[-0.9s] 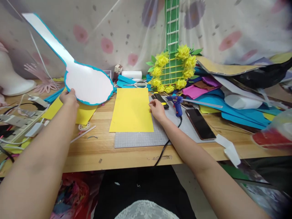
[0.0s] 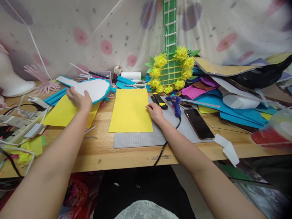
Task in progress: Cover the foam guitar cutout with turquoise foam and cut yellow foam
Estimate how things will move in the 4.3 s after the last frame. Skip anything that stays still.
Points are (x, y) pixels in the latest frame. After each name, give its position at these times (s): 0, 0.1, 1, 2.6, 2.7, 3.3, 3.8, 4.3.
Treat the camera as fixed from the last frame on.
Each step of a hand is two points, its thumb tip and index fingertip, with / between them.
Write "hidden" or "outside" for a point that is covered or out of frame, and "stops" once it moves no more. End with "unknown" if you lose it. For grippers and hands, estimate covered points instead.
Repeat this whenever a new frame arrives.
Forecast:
yellow foam sheet with traced outline: (131, 110) (131, 110) (131, 110) (107, 93) (115, 95) (120, 96) (97, 98) (100, 101)
white-handled scissors: (138, 85) (138, 85) (138, 85) hidden (151, 103) (157, 98) (143, 106) (137, 108)
left hand: (87, 93)/(76, 88) (105, 100)/(100, 92) (110, 109)/(105, 101) (116, 107)/(111, 104) (121, 109)/(117, 106) (122, 111)/(123, 109) (116, 106)/(114, 102) (116, 107)/(116, 103)
right hand: (147, 107)/(146, 108) (148, 107)/(146, 107) (148, 94)/(147, 93) unknown

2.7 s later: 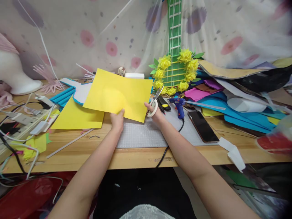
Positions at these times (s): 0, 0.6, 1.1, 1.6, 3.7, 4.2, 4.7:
yellow foam sheet with traced outline: (119, 95) (123, 97) (101, 97) (104, 101) (113, 103) hidden hidden
white-handled scissors: (154, 104) (160, 99) (146, 106) (140, 108) (149, 109) (149, 108) (151, 106)
left hand: (124, 109)/(120, 106) (125, 111)/(126, 109) (119, 106)/(117, 102) (119, 107)/(119, 104) (106, 103)/(95, 94) unknown
right hand: (144, 103)/(145, 105) (151, 99)/(157, 99) (138, 104)/(140, 108) (137, 106)/(139, 112) (146, 104)/(145, 112) (145, 104)/(145, 111) (147, 106)/(148, 110)

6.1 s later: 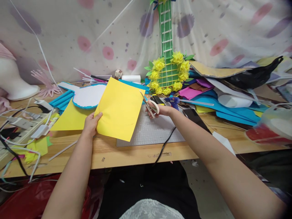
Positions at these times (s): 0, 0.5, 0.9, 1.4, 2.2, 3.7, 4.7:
right hand: (147, 101)/(147, 112) (147, 101)/(147, 112) (147, 101)/(147, 112) (147, 101)/(148, 112) (145, 102)/(147, 113) (147, 108)/(152, 112) (147, 102)/(149, 111)

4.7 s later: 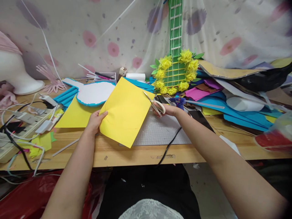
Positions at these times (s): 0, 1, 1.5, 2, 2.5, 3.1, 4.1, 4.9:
yellow foam sheet with traced outline: (125, 112) (125, 115) (125, 116) (126, 119) (126, 119) (126, 119) (125, 121) (126, 123)
right hand: (152, 102)/(153, 111) (155, 108)/(158, 112) (158, 111)/(160, 114) (159, 107)/(158, 114) (158, 107)/(158, 114) (157, 108)/(158, 113) (159, 111)/(161, 113) (156, 107)/(158, 113)

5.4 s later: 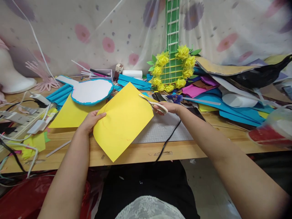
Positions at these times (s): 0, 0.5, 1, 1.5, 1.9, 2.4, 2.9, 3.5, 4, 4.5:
left hand: (108, 115)/(108, 113) (108, 115)/(108, 113) (108, 115)/(108, 113) (108, 116)/(109, 114) (109, 116)/(109, 114) (109, 116)/(109, 115) (109, 116)/(109, 115) (109, 115)/(109, 114) (111, 108)/(111, 108) (112, 108)/(112, 108)

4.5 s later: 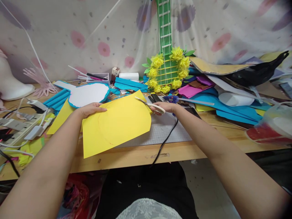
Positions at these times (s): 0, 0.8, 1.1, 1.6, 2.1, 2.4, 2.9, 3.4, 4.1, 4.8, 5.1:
yellow foam sheet with traced outline: (116, 124) (112, 125) (112, 126) (114, 127) (113, 126) (113, 126) (112, 126) (111, 127) (113, 128) (112, 129) (110, 131)

